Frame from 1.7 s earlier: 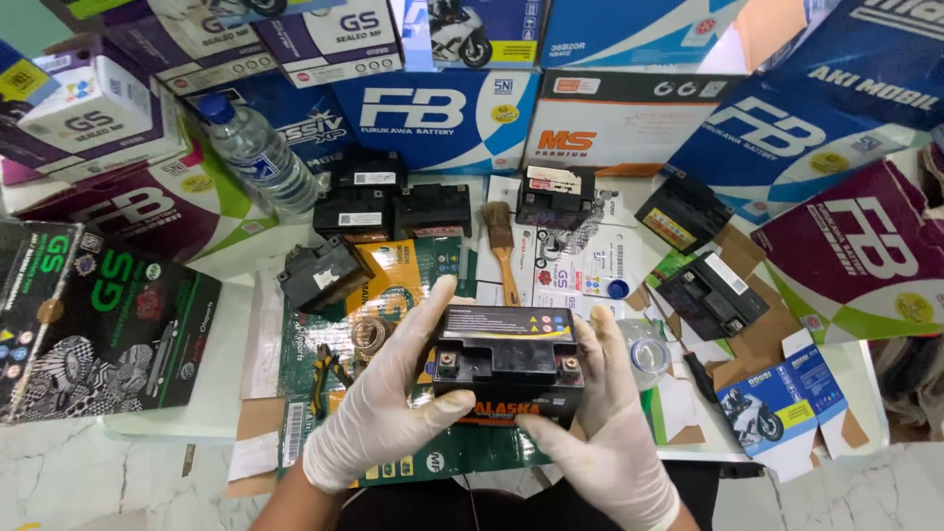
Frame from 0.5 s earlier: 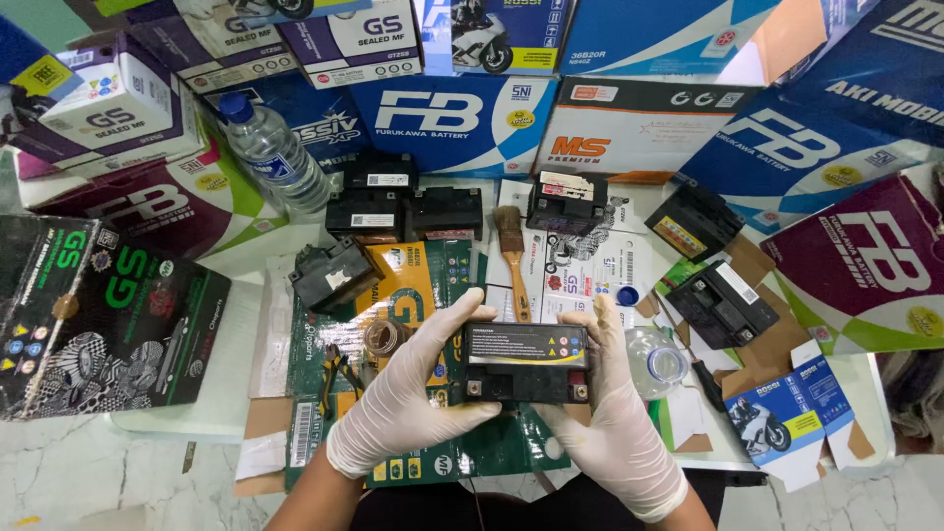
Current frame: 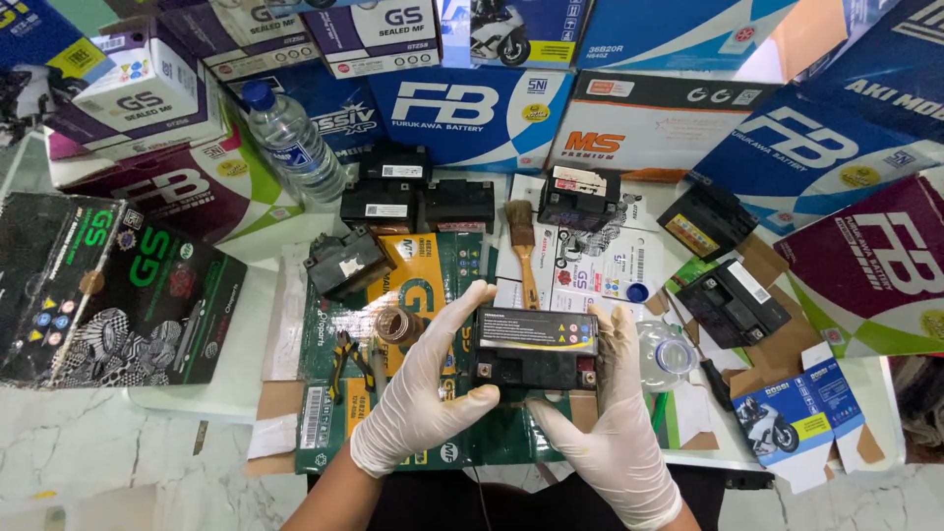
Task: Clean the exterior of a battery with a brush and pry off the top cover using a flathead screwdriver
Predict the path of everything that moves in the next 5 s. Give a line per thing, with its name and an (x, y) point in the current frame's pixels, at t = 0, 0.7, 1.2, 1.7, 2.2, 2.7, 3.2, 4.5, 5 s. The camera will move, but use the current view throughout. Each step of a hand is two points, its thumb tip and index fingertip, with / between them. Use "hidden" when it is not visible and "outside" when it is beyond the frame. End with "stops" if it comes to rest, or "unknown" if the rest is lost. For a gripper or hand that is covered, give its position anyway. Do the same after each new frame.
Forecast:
black Alaska motorcycle battery: (535, 354) (545, 354) (545, 354) (560, 351) (562, 344) (556, 344) (547, 352) (553, 350) (555, 350)
black battery top cover with warning label: (535, 330) (539, 329) (539, 329) (562, 328) stops
flathead screwdriver with black and orange handle: (714, 379) (714, 379) (707, 365) (715, 354) (783, 364) (828, 410) (816, 409) (776, 403) (777, 404)
left hand: (501, 394)/(481, 285) (498, 398)/(442, 292) (551, 369)/(526, 293) (586, 368)/(569, 295) (587, 365)/(572, 291) (583, 363)/(570, 289) (591, 367)/(565, 293) (607, 381)/(568, 296) (610, 396)/(571, 292)
right hand: (533, 413)/(612, 305) (685, 430)/(713, 403) (709, 381)/(713, 369) (708, 365)/(715, 351) (757, 387)/(782, 360) (853, 443)/outside (904, 399)/outside (781, 422)/(888, 407) (782, 428)/(867, 408)

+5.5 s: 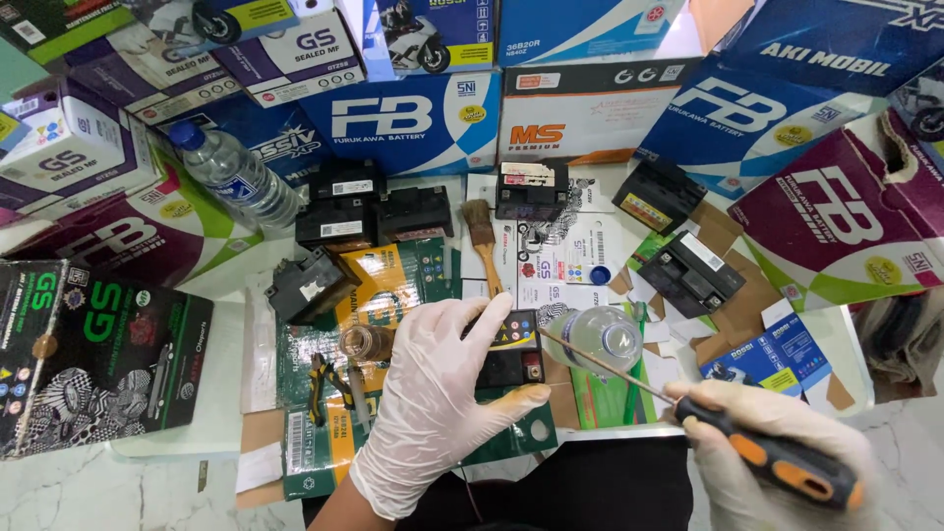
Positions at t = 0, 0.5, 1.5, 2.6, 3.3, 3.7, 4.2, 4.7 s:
flathead screwdriver with black and orange handle: (686, 407) (703, 396) (710, 388) (665, 428) (630, 451) (636, 455) (639, 456) (641, 462)
left hand: (549, 396)/(508, 294) (543, 388)/(507, 296) (502, 362)/(497, 295) (505, 369)/(502, 302) stops
right hand: (690, 431)/(711, 407) (738, 399)/(757, 398) (748, 389)/(769, 385) (692, 453)/(721, 444) (671, 487)/(628, 433) (677, 497)/(638, 439) stops

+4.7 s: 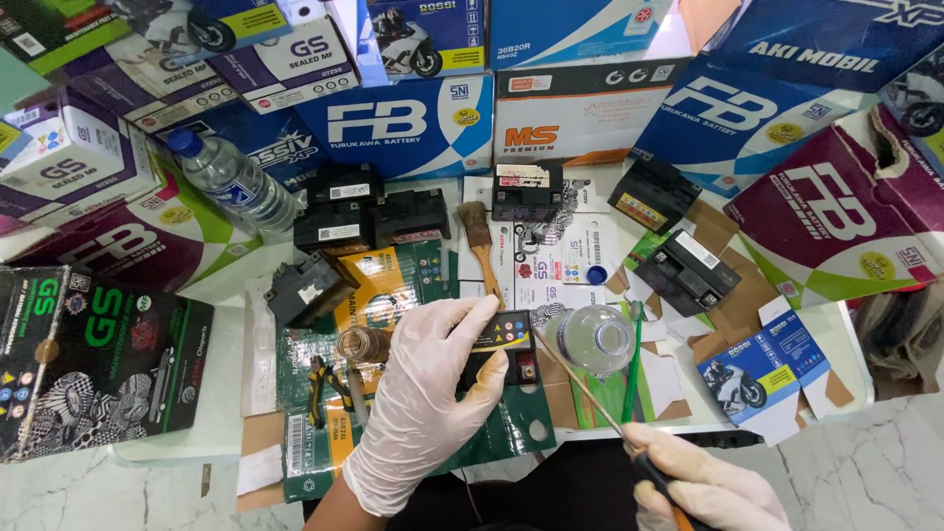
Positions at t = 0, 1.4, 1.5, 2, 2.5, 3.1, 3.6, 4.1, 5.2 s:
black battery top cover with warning label: (499, 330) (493, 335) (494, 336) (498, 334) (500, 335) (497, 333) (497, 333) (485, 321) (360, 372)
flathead screwdriver with black and orange handle: (639, 457) (637, 442) (634, 445) (637, 446) (654, 438) (648, 436) (695, 405) (692, 385) (684, 424)
left hand: (498, 367)/(492, 301) (499, 369)/(492, 302) (499, 368)/(491, 303) (502, 368)/(491, 300) (501, 369)/(492, 301) (506, 369)/(490, 300) (510, 371)/(489, 294) (481, 344)/(471, 285) (393, 403)/(386, 362)
right hand: (676, 493)/(637, 436) (654, 472)/(668, 463) (657, 483)/(656, 453) (686, 474)/(639, 430) (659, 465)/(706, 461) (656, 461)/(703, 455) (732, 417)/(739, 405) (737, 396)/(754, 384) (746, 430)/(680, 405)

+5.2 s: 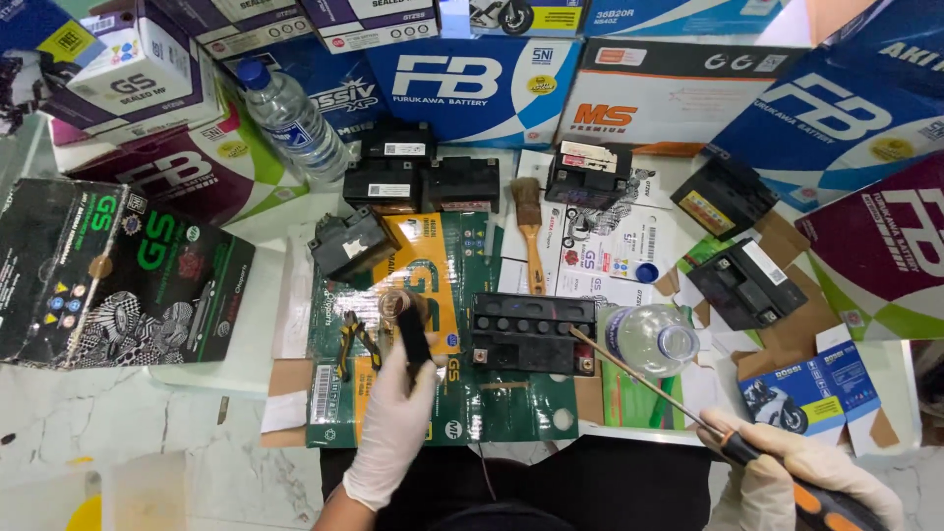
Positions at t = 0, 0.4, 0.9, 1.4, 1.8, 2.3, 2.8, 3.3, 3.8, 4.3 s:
black battery top cover with warning label: (415, 336) (441, 337) stops
flathead screwdriver with black and orange handle: (729, 441) (723, 450) (709, 459) (707, 460) (704, 464) (699, 464) (695, 470) (657, 455) (621, 435) (621, 415)
left hand: (432, 371)/(429, 329) (443, 377)/(424, 318) (454, 374)/(443, 332) (464, 401)/(441, 348) (501, 356)/(474, 283) (486, 330)/(505, 264) (483, 327)/(508, 264) (484, 329)/(514, 277) (441, 315)/(503, 285) (442, 315)/(500, 291)
right hand: (800, 460)/(725, 421) (750, 492)/(755, 466) (734, 488)/(775, 484) (721, 487)/(769, 493) (712, 487)/(745, 502) (708, 492)/(758, 498) (726, 497)/(738, 478) (688, 491)/(729, 477) (639, 469)/(686, 453) (642, 440)/(685, 420)

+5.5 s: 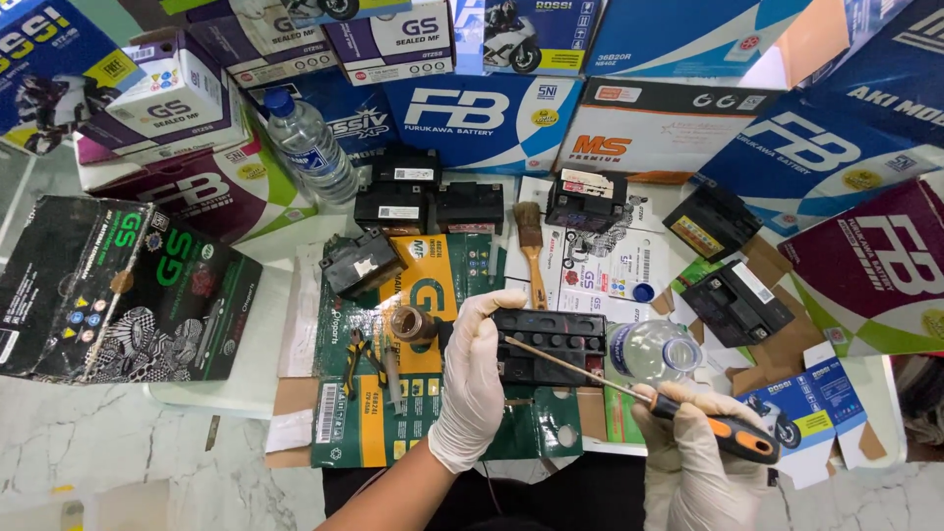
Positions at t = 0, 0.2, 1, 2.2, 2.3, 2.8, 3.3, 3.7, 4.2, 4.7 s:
flathead screwdriver with black and orange handle: (656, 404) (655, 400) (641, 386) (636, 387) (638, 386) (634, 386) (635, 388) (634, 388) (638, 386) (691, 415)
small black rubber cell cap: (501, 336) (501, 336) (498, 330) (451, 317) (442, 330) (447, 363) (450, 364) (450, 367) hidden hidden
left hand: (483, 326)/(522, 299) (485, 323)/(524, 299) (492, 323)/(522, 294) (444, 329)/(453, 309) (438, 347)/(443, 326) (443, 383)/(440, 353) (447, 383)/(445, 351) (448, 386)/(443, 352) (474, 396)/(449, 349) (522, 376)/(491, 314)
right hand: (689, 411)/(709, 406) (689, 409)/(704, 400) (682, 394)/(685, 381) (675, 395)/(679, 382) (675, 393)/(679, 380) (671, 394)/(677, 378) (671, 396)/(676, 379) (672, 394)/(676, 379) (676, 393)/(681, 379) (730, 430)/(749, 417)

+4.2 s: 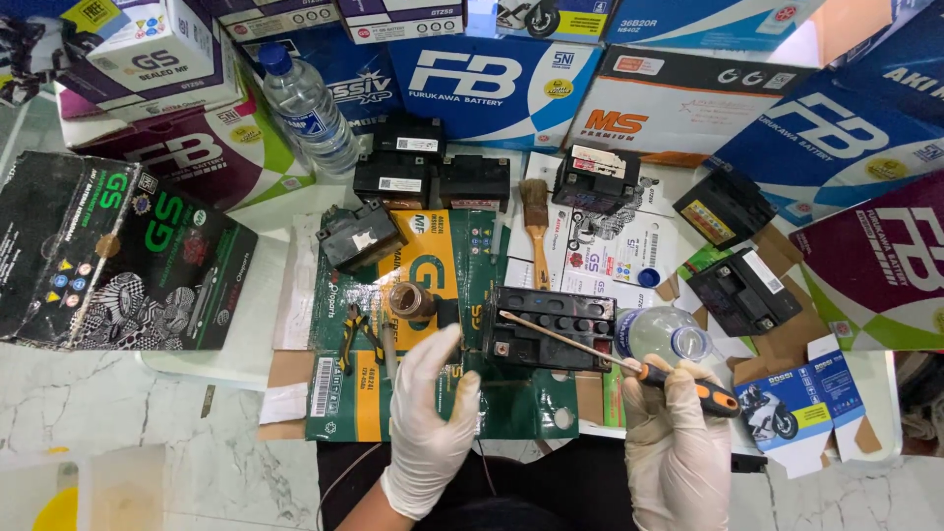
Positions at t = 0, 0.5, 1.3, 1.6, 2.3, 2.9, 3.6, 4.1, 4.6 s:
flathead screwdriver with black and orange handle: (645, 373) (700, 404) (693, 392) (684, 390) (655, 374) stops
small black rubber cell cap: (527, 316) (527, 316) (527, 316) (527, 316) (525, 313) (525, 313) (455, 323) (458, 357) (455, 343)
left hand: (476, 378)/(451, 329) (528, 359)/(497, 295) (526, 363)/(525, 309) (525, 361)/(525, 311) (526, 362)/(523, 306) (527, 335)/(525, 310) (455, 343)/(449, 313) (455, 372)/(459, 345) (450, 352)/(452, 331)
right hand: (684, 382)/(689, 367) (741, 421)/(760, 409) (725, 398)/(750, 400) (732, 394)/(738, 386) (700, 381)/(696, 365) stops

